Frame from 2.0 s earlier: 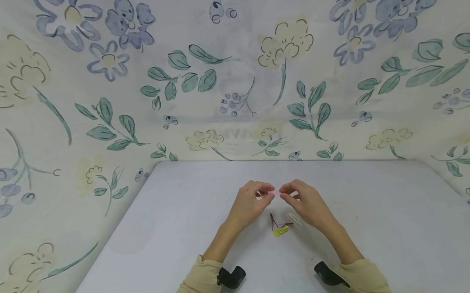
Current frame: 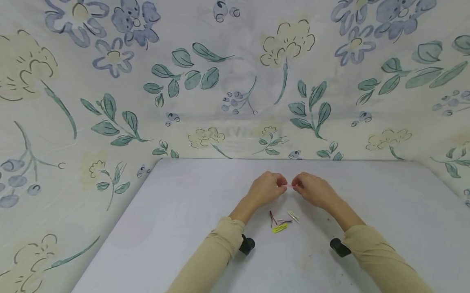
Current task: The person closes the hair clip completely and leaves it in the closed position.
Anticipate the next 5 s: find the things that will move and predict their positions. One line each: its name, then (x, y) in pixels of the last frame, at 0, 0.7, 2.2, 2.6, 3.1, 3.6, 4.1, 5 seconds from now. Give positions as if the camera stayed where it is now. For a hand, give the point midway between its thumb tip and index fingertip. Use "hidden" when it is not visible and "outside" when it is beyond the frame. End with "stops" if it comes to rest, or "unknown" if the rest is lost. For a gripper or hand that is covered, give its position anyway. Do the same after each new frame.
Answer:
left hand: (273, 186) (273, 192) (273, 193) (273, 193) (275, 190) (268, 185) (260, 187) (258, 193)
right hand: (281, 187) (282, 192) (282, 193) (283, 193) (283, 191) (287, 185) (285, 186) (273, 195)

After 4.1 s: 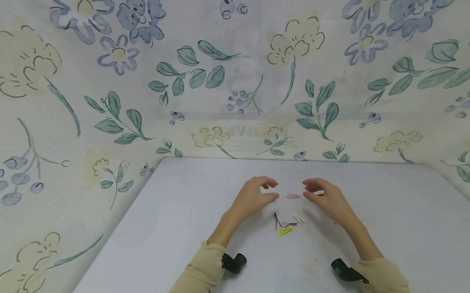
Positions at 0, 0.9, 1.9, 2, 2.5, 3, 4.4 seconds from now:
dark red hair clip: (277, 221) (277, 221) (277, 221) (277, 221) (277, 221) (276, 221) (281, 208)
left hand: (265, 189) (263, 194) (263, 210) (262, 211) (261, 213) (261, 215) (262, 205)
right hand: (291, 187) (279, 197) (272, 215) (272, 217) (271, 221) (271, 221) (272, 208)

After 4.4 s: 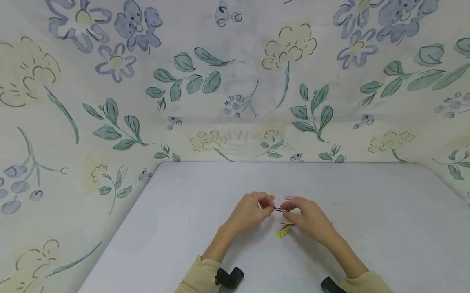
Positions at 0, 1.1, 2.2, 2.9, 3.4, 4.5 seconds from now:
dark red hair clip: (278, 209) (278, 203) (276, 197) (276, 200) (276, 198) (275, 194)
left hand: (260, 207) (261, 201) (261, 197) (260, 198) (261, 197) (260, 194)
right hand: (270, 209) (269, 204) (268, 199) (267, 200) (268, 197) (266, 195)

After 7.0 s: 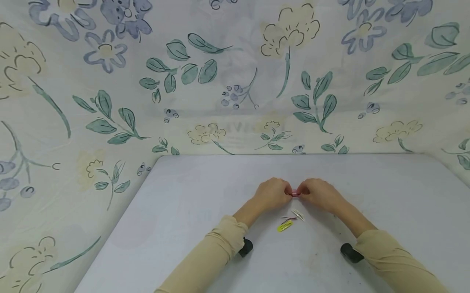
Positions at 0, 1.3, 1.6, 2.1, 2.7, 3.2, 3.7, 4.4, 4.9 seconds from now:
left hand: (278, 195) (276, 196) (278, 194) (277, 188) (281, 197) (281, 205) (282, 210) stops
right hand: (286, 194) (286, 195) (286, 193) (284, 188) (289, 194) (291, 206) (290, 213) stops

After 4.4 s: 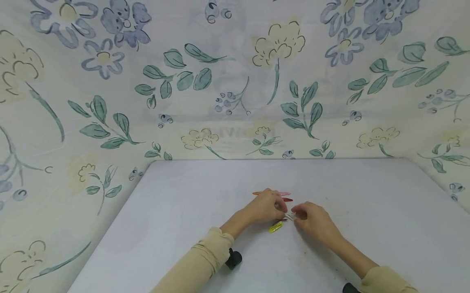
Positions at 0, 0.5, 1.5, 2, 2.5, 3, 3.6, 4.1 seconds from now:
cream white hair clip: (289, 216) (289, 214) (286, 202) (280, 194) (272, 191) stops
left hand: (272, 213) (271, 211) (269, 201) (263, 194) (254, 191) stops
right hand: (282, 216) (281, 217) (277, 205) (271, 194) (264, 193) (262, 190) (260, 185) (260, 190)

